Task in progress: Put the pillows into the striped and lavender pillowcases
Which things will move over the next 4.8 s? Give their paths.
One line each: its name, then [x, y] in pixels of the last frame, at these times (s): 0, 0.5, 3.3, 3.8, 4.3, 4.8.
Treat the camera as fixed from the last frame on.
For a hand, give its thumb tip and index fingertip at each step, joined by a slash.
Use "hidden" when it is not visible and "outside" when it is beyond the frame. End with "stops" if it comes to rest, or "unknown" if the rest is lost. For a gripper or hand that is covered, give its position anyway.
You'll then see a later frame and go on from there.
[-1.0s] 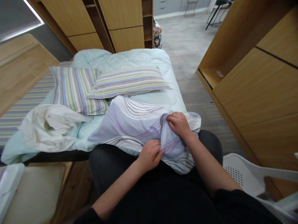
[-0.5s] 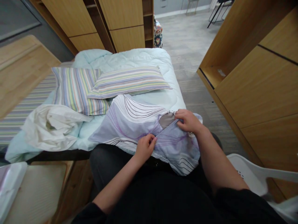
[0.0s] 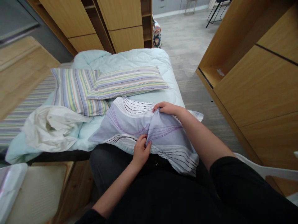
pillow in lavender patterned pillowcase: [145, 129] [144, 129] [146, 126] [129, 126] [143, 128] [144, 131]
right hand: [161, 112]/[157, 113] [164, 116]/[160, 116] [206, 106]/[210, 113] [182, 115]/[181, 118] [190, 113]/[193, 114] [156, 131]/[155, 121]

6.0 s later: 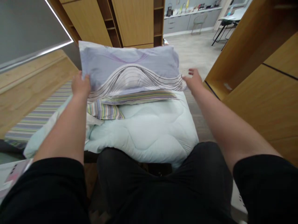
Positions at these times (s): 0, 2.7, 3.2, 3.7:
pillow in lavender patterned pillowcase: [132, 72] [137, 82] stops
striped pillowcase: [102, 111] [139, 125] [145, 128] [165, 147]
left hand: [90, 75]/[83, 74] [181, 151]/[182, 145] [121, 126]/[119, 131] [148, 151]/[150, 151]
right hand: [183, 77]/[184, 72] [180, 141]/[179, 145] [178, 133]/[176, 132] unknown

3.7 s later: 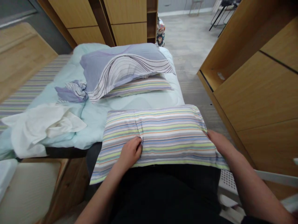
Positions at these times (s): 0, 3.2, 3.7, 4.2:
striped pillowcase: [158, 138] [168, 127] [172, 126] [166, 125]
white pillow insert: hidden [165, 128] [155, 119] hidden
left hand: [140, 145]/[143, 144] [117, 128]/[114, 135] [125, 136]/[123, 131] [125, 136]/[128, 128]

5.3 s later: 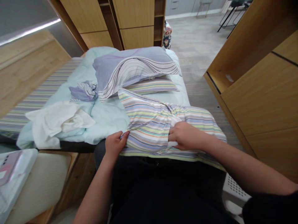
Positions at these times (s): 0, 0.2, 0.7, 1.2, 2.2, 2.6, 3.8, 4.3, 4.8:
striped pillowcase: [170, 128] [169, 123] [181, 118] [189, 127] [183, 133] [174, 129] hidden hidden [176, 133]
white pillow insert: [175, 124] [175, 138] [175, 153] [157, 139] [164, 150] [167, 156] hidden [116, 134] [121, 132]
left hand: [127, 133]/[120, 142] [127, 128]/[125, 136] [136, 124]/[134, 128] [148, 139]/[143, 131] unknown
right hand: [174, 143]/[172, 142] [192, 157]/[192, 157] [200, 167]/[207, 169] [172, 138]/[166, 130] [141, 117]/[142, 109] [151, 99]/[156, 99] unknown

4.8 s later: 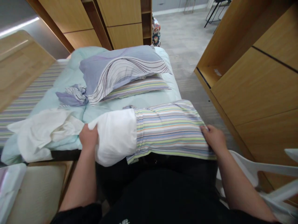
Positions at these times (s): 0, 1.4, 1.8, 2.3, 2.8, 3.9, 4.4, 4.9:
striped pillowcase: [170, 131] hidden [178, 145] [178, 147] [180, 138] [186, 133] [180, 138] [196, 134]
white pillow insert: [115, 136] hidden [119, 158] [125, 158] hidden [118, 135] [114, 137] [130, 136]

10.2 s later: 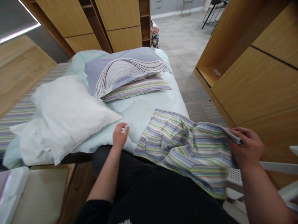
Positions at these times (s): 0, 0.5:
striped pillowcase: [186, 148] [199, 140]
left hand: [127, 127]/[125, 124] [134, 119]/[135, 116]

